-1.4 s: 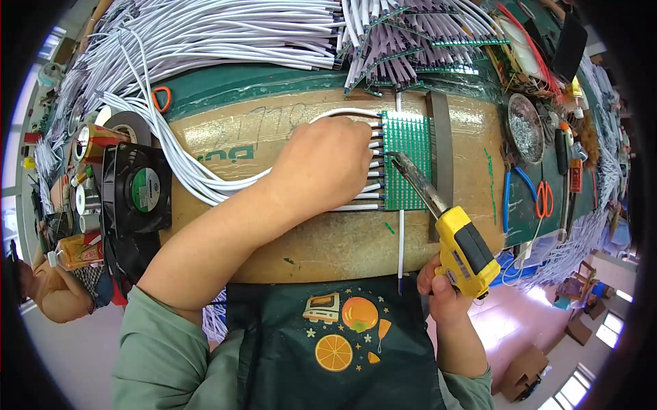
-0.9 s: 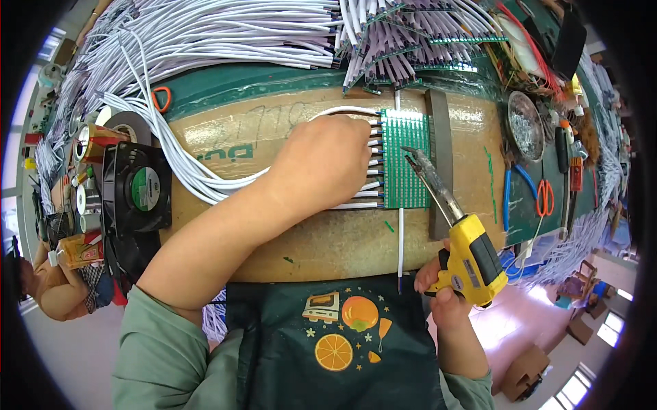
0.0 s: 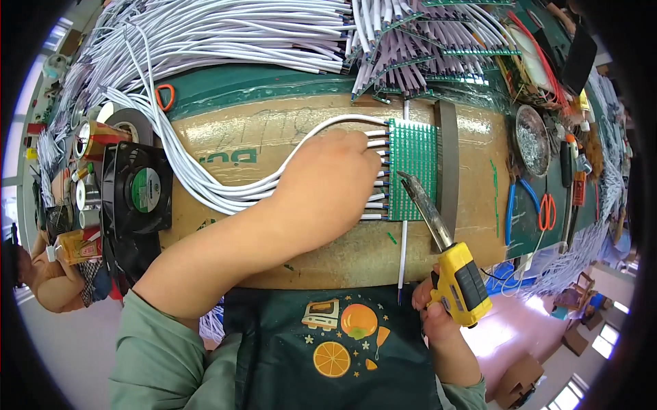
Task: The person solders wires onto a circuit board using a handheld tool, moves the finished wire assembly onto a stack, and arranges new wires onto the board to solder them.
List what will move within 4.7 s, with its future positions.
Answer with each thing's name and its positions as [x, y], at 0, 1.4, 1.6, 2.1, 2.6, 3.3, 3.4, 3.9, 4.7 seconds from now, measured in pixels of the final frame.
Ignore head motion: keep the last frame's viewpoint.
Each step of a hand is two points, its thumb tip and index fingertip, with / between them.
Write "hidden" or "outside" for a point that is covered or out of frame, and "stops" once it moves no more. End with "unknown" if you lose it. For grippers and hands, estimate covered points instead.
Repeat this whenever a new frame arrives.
left hand: [363, 174]/[357, 172] [364, 182]/[369, 176] [363, 181]/[368, 176] [361, 187]/[365, 182] [368, 190]/[363, 183] [372, 190]/[364, 187] stops
right hand: [426, 310]/[431, 270] [424, 309]/[432, 266] [433, 310]/[433, 289] [427, 314]/[424, 292] [421, 322]/[429, 280] [416, 314]/[422, 284] [419, 317]/[423, 284] stops

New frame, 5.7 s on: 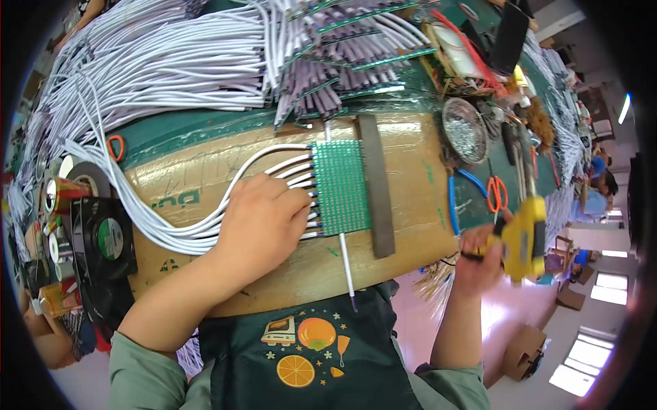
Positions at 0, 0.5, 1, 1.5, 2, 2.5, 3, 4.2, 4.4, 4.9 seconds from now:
yellow soldering gun: [525, 240] [434, 244] [402, 297] [405, 298] [405, 294] [403, 299] [379, 308] stops
left hand: [300, 210]/[299, 206] [283, 228]/[282, 222] [293, 218]/[287, 214] [299, 219]/[293, 215] [299, 219]/[293, 215] [299, 219]/[294, 217] [289, 220]/[288, 216] [296, 229]/[290, 223] stops
right hand: [491, 230]/[491, 204] [400, 268]/[407, 258] [366, 325]/[372, 302] [371, 322]/[374, 317] [369, 326]/[369, 297] [369, 322]/[370, 314] [357, 325]/[365, 316] [354, 329]/[364, 301] [356, 327]/[365, 296] [355, 324]/[362, 295]

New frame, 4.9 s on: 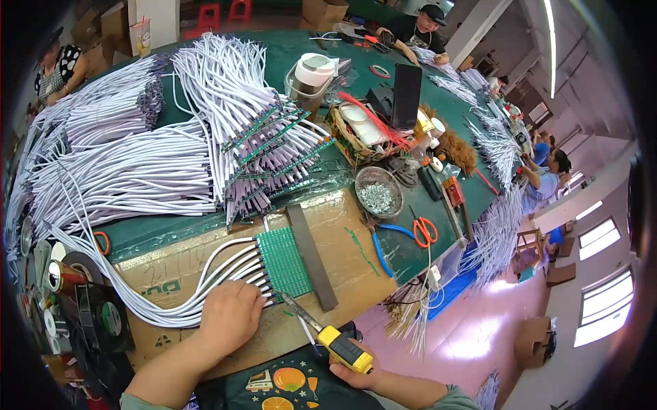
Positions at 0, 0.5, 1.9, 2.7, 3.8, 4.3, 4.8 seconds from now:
yellow soldering gun: [344, 350] [357, 350] [362, 343] [360, 343] [358, 342] [365, 345] [370, 347]
right hand: [328, 369]/[328, 344] [337, 372]/[339, 359] [347, 372]/[343, 347] [342, 369]/[339, 358] [344, 369]/[338, 356] [351, 373]/[344, 342] [358, 377]/[348, 346]

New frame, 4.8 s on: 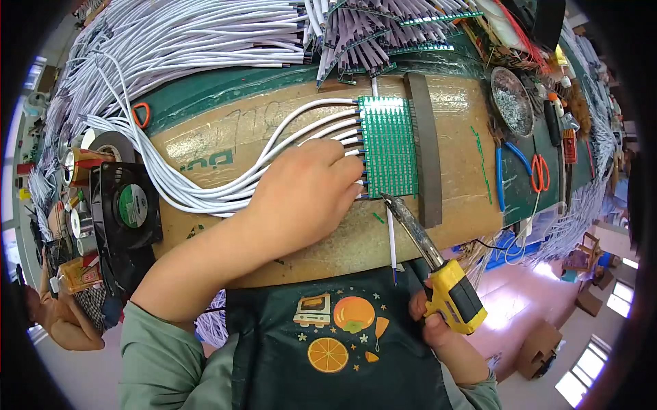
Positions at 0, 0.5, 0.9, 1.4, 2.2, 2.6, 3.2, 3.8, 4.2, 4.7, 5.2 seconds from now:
yellow soldering gun: [456, 295] [455, 292] [451, 293] [449, 290] [485, 282] [554, 158] [551, 153] [562, 154] stops
green circuit board panel: [390, 146] [390, 146] [390, 146] [390, 146] [390, 146] [390, 146] [390, 146] [390, 146] [423, 159] [419, 165] [439, 152]
white wire bundle on a green strip: [216, 201] [216, 201] [214, 201] [215, 202] [216, 199] [213, 199] [207, 195] [205, 192] [254, 196] [249, 210] [249, 195]
dark gray metal bar: [427, 148] [427, 148] [427, 148] [427, 148] [427, 148] [427, 148] [427, 148] [465, 159] [482, 153] stops
left hand: [353, 192]/[345, 182] [347, 205]/[342, 197] [353, 198]/[340, 199] [353, 199]/[339, 200] [355, 198]/[340, 198] [347, 199]/[335, 199] [340, 140]/[327, 125] [331, 113]/[319, 109] [331, 104]/[328, 109] [307, 242]/[330, 198] [305, 199]/[323, 163]
right hand: [421, 324]/[423, 278] [423, 322]/[420, 277] [416, 320]/[417, 283] [415, 318]/[413, 289] [455, 313]/[442, 269] [548, 167]/[530, 162] [517, 179]/[531, 164] [460, 188]/[477, 154] [441, 155]/[436, 129] [431, 162]/[404, 144] [449, 142]/[434, 131]

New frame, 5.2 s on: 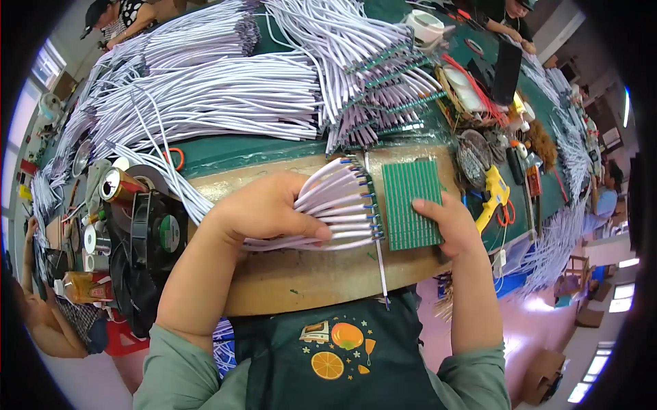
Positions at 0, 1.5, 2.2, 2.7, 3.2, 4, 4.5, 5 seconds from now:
green circuit board panel: [414, 204] [407, 205] [407, 205] [407, 205] [405, 212] [382, 219] stops
white wire bundle on a green strip: [267, 240] [410, 216] outside [340, 34] stops
dark gray metal bar: [441, 198] [441, 198] [441, 198] [441, 198] [431, 201] [411, 205] [400, 200] [401, 200]
left hand: [323, 236]/[334, 213] [316, 226]/[319, 208] outside [342, 11]/[339, 10] [396, 223]/[398, 179] [379, 184]/[371, 181] [377, 189]/[369, 186] [376, 191]/[369, 184]

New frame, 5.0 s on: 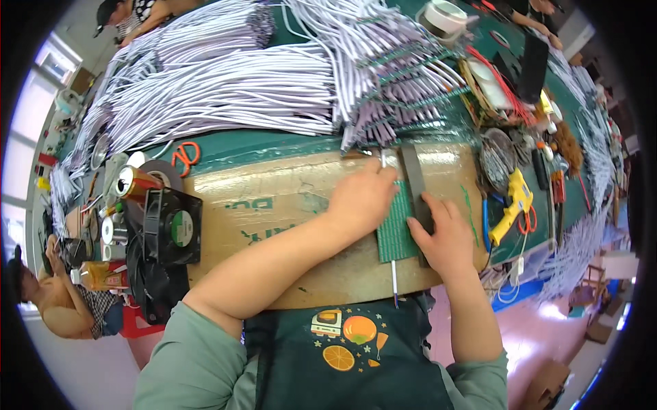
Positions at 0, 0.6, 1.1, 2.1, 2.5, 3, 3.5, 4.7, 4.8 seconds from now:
yellow soldering gun: [519, 193] [517, 191] [520, 190] [532, 195] [530, 194] [539, 202] [524, 224] [462, 224] [461, 231]
bunch of loose white wires: [236, 120] [216, 120] [214, 119] [209, 130] [223, 134] [214, 146] [211, 148] [250, 160] [250, 160]
single white wire: hidden hidden hidden hidden hidden hidden [207, 160] [245, 185] [251, 196]
left hand: [392, 189]/[386, 182] [285, 132]/[291, 122] [297, 74]/[279, 55] [287, 148]/[276, 121] [317, 143]/[303, 106] [281, 192]/[280, 169] [284, 198]/[284, 188] [357, 217]/[359, 210] [360, 235]/[362, 228]
right hand: [416, 222]/[427, 196] [512, 229]/[514, 228] [509, 214]/[505, 215] [509, 224]/[514, 208] [504, 225]/[512, 209] [517, 238]/[519, 220] [497, 254]/[502, 229] [443, 286]/[437, 246] [440, 294]/[436, 253]

